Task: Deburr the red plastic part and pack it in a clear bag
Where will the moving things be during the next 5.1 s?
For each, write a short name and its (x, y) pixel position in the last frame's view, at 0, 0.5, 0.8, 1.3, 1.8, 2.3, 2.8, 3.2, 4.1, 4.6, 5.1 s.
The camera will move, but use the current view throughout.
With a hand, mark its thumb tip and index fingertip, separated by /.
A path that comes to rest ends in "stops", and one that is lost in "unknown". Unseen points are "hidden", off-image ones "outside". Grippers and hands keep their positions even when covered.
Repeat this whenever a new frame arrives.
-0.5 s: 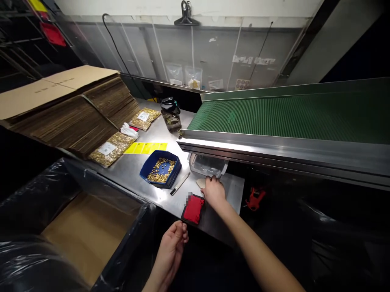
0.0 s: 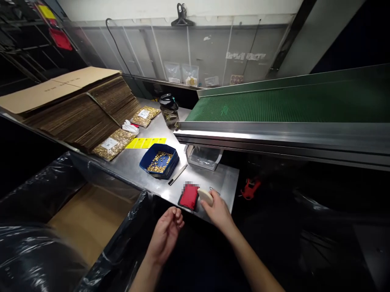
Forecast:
red and black plastic part: (189, 196) (191, 199) (203, 231) (207, 273) (206, 285) outside outside outside (210, 288) (211, 291) outside
beige half-round deburring pad: (205, 195) (202, 201) (224, 226) (232, 261) outside outside outside outside (212, 276) (216, 278) outside
left hand: (173, 209)/(176, 216) (185, 191)/(186, 186) (198, 235)/(203, 211) (200, 265)/(216, 239) (200, 255)/(217, 247) (206, 251)/(223, 259) (206, 248)/(224, 261) (208, 249)/(224, 262) (210, 248)/(224, 262) (209, 247)/(224, 263) (207, 249)/(222, 262)
right hand: (204, 200)/(206, 199) (199, 201)/(202, 199) (218, 236)/(219, 233) (240, 280)/(230, 274) outside outside outside outside outside (226, 287)/(228, 288) outside

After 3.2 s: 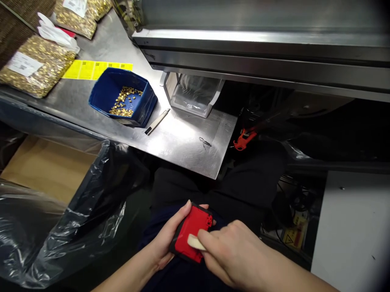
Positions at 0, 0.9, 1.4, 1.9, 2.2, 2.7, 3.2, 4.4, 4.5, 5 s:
red and black plastic part: (192, 232) (191, 227) (191, 228) (190, 231) (190, 230) (189, 230) (188, 228) (162, 200) (165, 200) (166, 207)
beige half-round deburring pad: (196, 243) (193, 225) (197, 225) (194, 237) (194, 236) (199, 237) (202, 219) (166, 134) stops
orange air blow gun: (244, 139) (244, 139) (244, 139) (244, 139) (244, 139) (244, 139) (244, 139) (241, 139) (241, 140) (218, 202)
left hand: (189, 200)/(206, 207) (191, 199)/(206, 207) (191, 198)/(206, 207) (188, 200)/(204, 207) (188, 199)/(204, 207) (188, 198)/(204, 206) (189, 198)/(202, 205) (157, 182)/(170, 179) (159, 183)/(172, 179) (163, 197)/(165, 184)
right hand: (208, 250)/(211, 253) (206, 240)/(210, 241) (207, 232)/(209, 232) (205, 238)/(208, 239) (206, 238)/(209, 238) (207, 236)/(210, 237) (207, 229)/(210, 230) (243, 141)/(241, 132) (243, 140)/(238, 133) (230, 204)/(228, 198)

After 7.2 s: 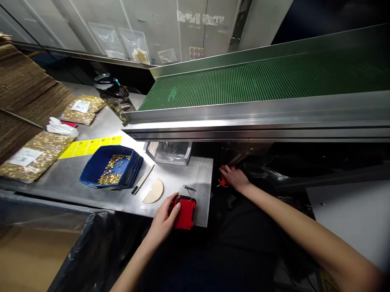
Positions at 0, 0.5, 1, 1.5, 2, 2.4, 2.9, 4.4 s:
red and black plastic part: (184, 213) (181, 214) (181, 214) (181, 214) (181, 214) (181, 214) (181, 214) (173, 279)
small clear plastic bag: hidden hidden hidden (183, 182) (204, 215) (222, 216) (213, 230) (174, 247)
left hand: (178, 203)/(180, 194) (174, 168)/(175, 170) (176, 142)/(172, 142) (164, 191)/(165, 193) (192, 211)/(192, 214) (220, 233)/(216, 226) (193, 229)/(195, 226) (161, 255)/(158, 278)
right hand: (227, 176)/(220, 169) (244, 195)/(240, 194) (246, 191)/(241, 191) (175, 202)/(176, 195) (189, 239)/(190, 212) (215, 221)/(216, 229) (209, 237)/(219, 251) (194, 291)/(189, 291)

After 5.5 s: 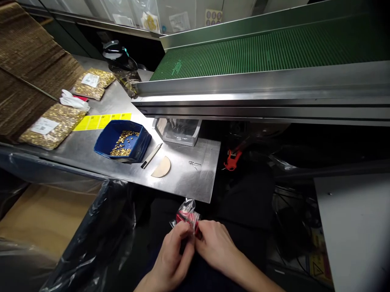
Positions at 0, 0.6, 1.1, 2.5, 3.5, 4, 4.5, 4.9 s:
red and black plastic part: (188, 221) (184, 210) (183, 210) (184, 223) (184, 248) (191, 253) (195, 240) (198, 244)
small clear plastic bag: (187, 215) (184, 207) (190, 208) (202, 214) (199, 250) (204, 245) (206, 236) (203, 247)
left hand: (190, 240)/(194, 232) (188, 230)/(190, 220) (174, 200)/(171, 194) (198, 200)/(202, 201) (197, 230)/(204, 223) (203, 231)/(206, 222) (212, 244)/(213, 224) (202, 221)/(208, 221)
right hand: (192, 232)/(196, 239) (190, 216)/(187, 225) (197, 230)/(188, 228) (206, 206)/(204, 196) (215, 232)/(207, 236) (219, 231)/(220, 234) (214, 229)/(213, 219) (214, 230)/(200, 226)

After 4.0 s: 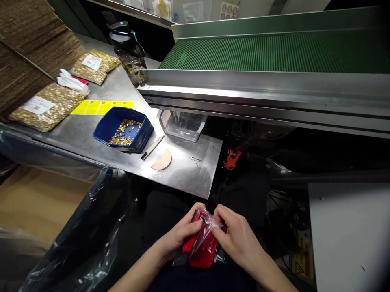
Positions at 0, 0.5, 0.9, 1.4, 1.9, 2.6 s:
red and black plastic part: (200, 242) (199, 236) (199, 241) (200, 220) (194, 229) (206, 231)
small clear plastic bag: (202, 238) (205, 230) (200, 240) (202, 219) (195, 228) (207, 234)
left hand: (202, 225)/(205, 216) (211, 237)/(211, 218) (201, 215)/(206, 216) (211, 246)/(204, 201) (184, 205)/(200, 211) (173, 200)/(168, 212)
right hand: (216, 226)/(218, 228) (213, 223)/(212, 214) (212, 225)/(199, 219) (206, 215)/(207, 225) (201, 242)/(199, 250) (203, 204)/(202, 205)

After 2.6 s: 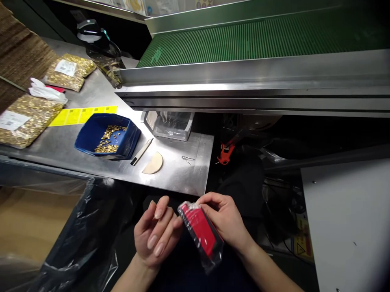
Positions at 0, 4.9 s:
left hand: (162, 206)/(158, 220) (150, 160)/(146, 156)

